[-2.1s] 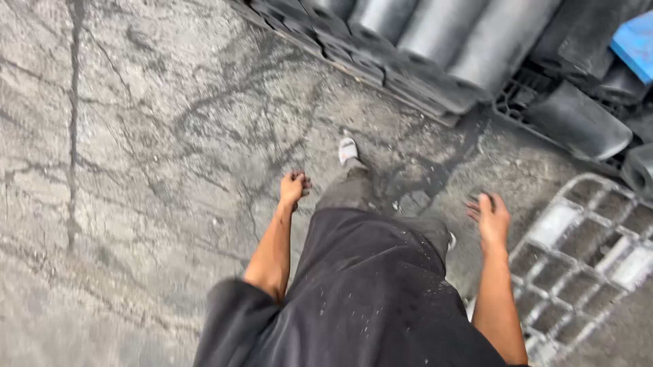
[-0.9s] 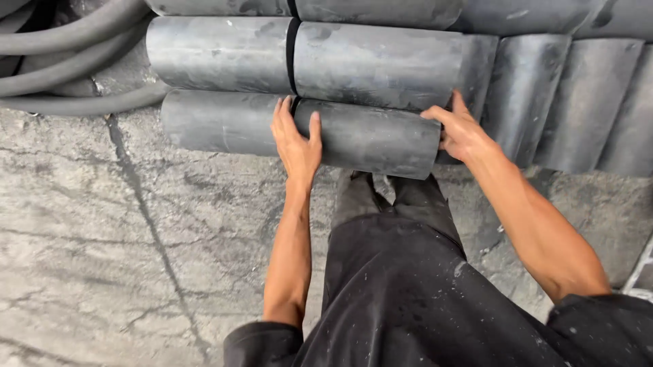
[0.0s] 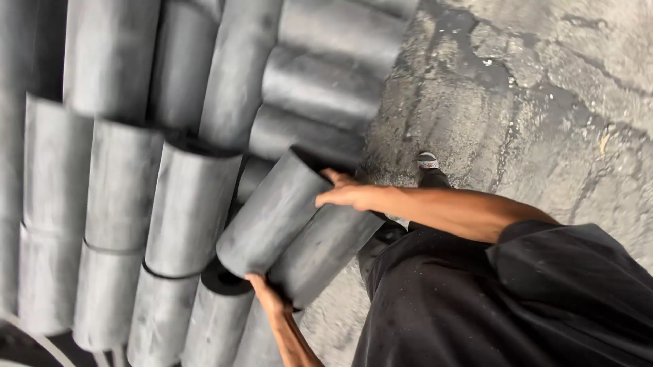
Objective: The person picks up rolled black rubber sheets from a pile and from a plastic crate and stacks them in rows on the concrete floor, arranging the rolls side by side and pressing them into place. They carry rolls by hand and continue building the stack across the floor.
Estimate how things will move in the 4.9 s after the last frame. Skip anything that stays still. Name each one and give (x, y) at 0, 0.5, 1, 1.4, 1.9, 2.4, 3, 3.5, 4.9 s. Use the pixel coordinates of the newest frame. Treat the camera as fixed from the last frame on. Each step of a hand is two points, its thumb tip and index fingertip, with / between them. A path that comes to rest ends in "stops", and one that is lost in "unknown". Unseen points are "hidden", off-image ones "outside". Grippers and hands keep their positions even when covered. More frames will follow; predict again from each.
black rubber roll: (324, 253) (427, 195) outside outside outside outside outside outside outside
black rubber roll: (273, 212) (394, 124) outside outside outside outside outside outside outside
left hand: (247, 275)/(262, 263) (328, 199)/(321, 196) outside outside outside outside outside outside (521, 159)/(511, 165)
right hand: (318, 205)/(326, 170) (471, 134)/(448, 109) outside outside outside outside outside outside outside

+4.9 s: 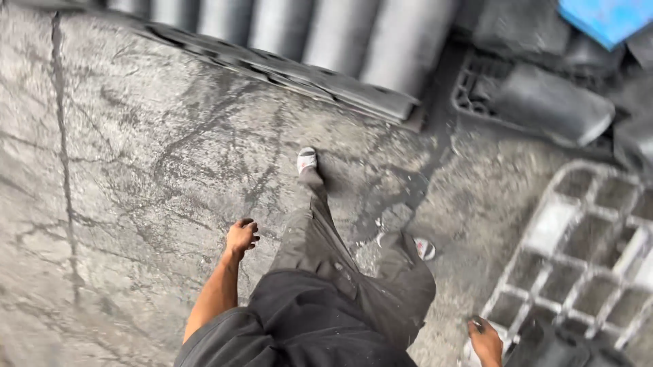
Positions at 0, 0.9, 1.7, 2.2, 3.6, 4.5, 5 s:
black rubber roll: hidden outside outside outside (552, 310) (588, 295) (566, 286)
black rubber roll: hidden hidden outside outside (549, 269) (594, 280) (576, 294)
left hand: (254, 225)/(253, 220) outside outside outside (639, 240)/(619, 215) outside/(641, 249) unknown
right hand: (468, 322)/(477, 318) outside outside outside (562, 357)/(557, 357) (590, 343)/(569, 344) (538, 332)/(517, 296)

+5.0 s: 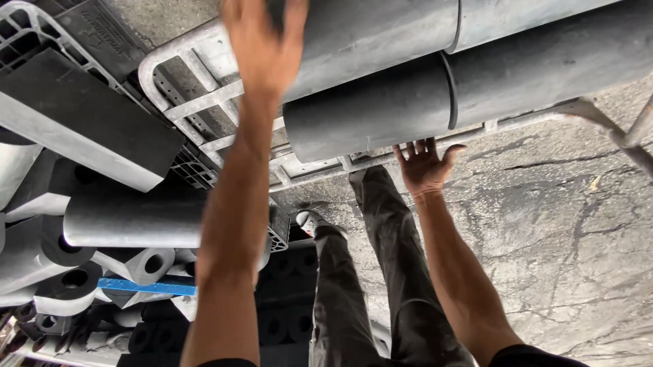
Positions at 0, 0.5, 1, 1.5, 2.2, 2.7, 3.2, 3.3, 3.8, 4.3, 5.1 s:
black rubber roll: (367, 110) (376, 118) (392, 117) (392, 117) (392, 117) (392, 117) hidden hidden hidden hidden hidden
black rubber roll: (372, 36) (366, 40) (373, 54) (373, 54) hidden hidden hidden hidden hidden hidden hidden
right hand: (461, 143)/(424, 126) (439, 122)/(409, 98) (417, 171)/(404, 159) (325, 350)/(323, 322) outside outside outside outside outside outside outside

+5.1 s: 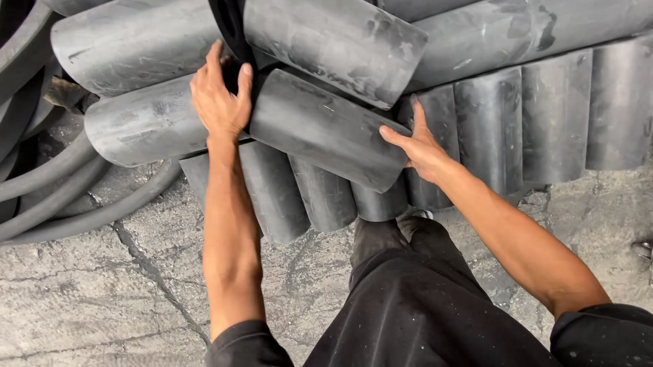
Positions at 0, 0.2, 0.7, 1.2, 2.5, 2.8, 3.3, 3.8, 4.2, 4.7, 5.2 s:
black rubber roll: (329, 129) (335, 135) (327, 139) (356, 142) (368, 170) (369, 164) (383, 212) (552, 239) outside outside outside
black rubber roll: (335, 43) (335, 47) (330, 50) (348, 70) (341, 93) (343, 86) (381, 138) (569, 167) outside outside outside
left hand: (247, 69)/(215, 46) (276, 41)/(236, 21) (271, 59)/(251, 57) (277, 104)/(259, 87) (275, 141)/(272, 139) (276, 143)/(281, 140) (305, 158)/(295, 153) (504, 193)/(461, 183) outside outside outside
right hand: (383, 133)/(418, 102) (383, 139)/(414, 98) (381, 127)/(413, 96) (413, 77)/(432, 52) (405, 94)/(420, 66) (403, 84)/(419, 69) (433, 172)/(445, 150) (606, 214)/(601, 186) outside outside outside

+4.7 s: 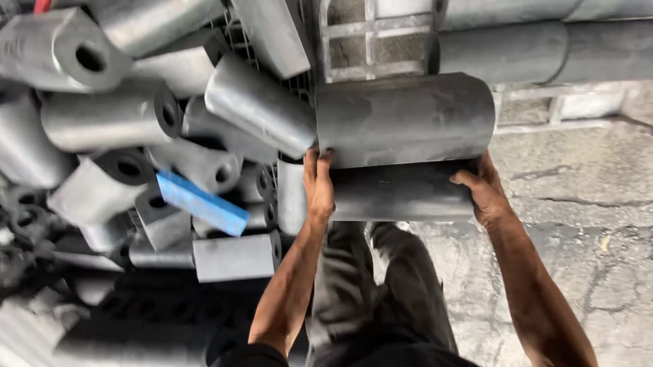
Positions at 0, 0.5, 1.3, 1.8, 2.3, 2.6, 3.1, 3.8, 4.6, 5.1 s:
black rubber roll: (403, 192) (384, 67) (374, 83) (368, 81) (384, 84) (387, 66) (387, 66) (387, 66) hidden hidden
black rubber roll: (403, 120) (382, 6) (365, 38) (361, 32) (378, 30) (369, 15) hidden hidden hidden hidden
left hand: (322, 164)/(323, 153) (319, 27)/(320, 37) (321, 60)/(310, 72) (308, 29)/(294, 32) (319, 40)/(303, 45) (400, 141)/(380, 121) (369, 308)/(368, 287) outside outside outside
right hand: (450, 184)/(465, 146) (430, 58)/(445, 27) (432, 98)/(406, 91) (440, 90)/(420, 74) (444, 96)/(422, 93) (424, 121)/(397, 129) (372, 248)/(370, 228) outside outside outside

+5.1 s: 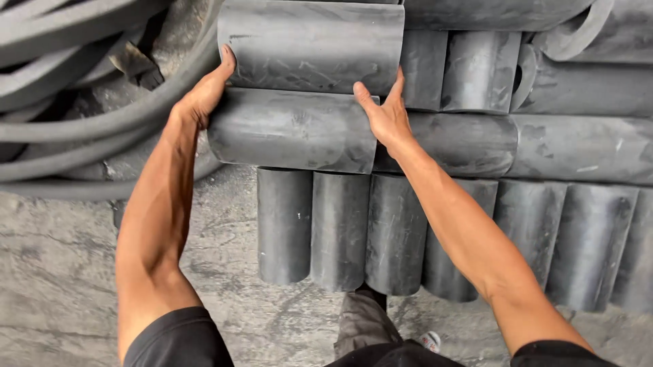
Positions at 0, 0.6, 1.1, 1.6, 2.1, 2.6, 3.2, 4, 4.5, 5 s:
black rubber roll: (294, 129) (319, 156) (309, 173) (330, 257) (321, 288) (351, 323) outside outside outside outside
black rubber roll: (311, 46) (285, 86) (294, 88) (293, 191) (318, 220) (376, 271) outside outside outside outside
left hand: (229, 46)/(231, 59) (221, 119)/(216, 128) (224, 117)/(228, 111) (237, 245)/(263, 236) (225, 247)/(246, 249) (276, 303)/(277, 287) outside outside outside outside
right hand: (355, 86)/(403, 64) (347, 84)/(366, 67) (346, 117)/(373, 106) (343, 193)/(356, 165) (369, 256)/(390, 224) (432, 310)/(449, 270) outside outside outside outside

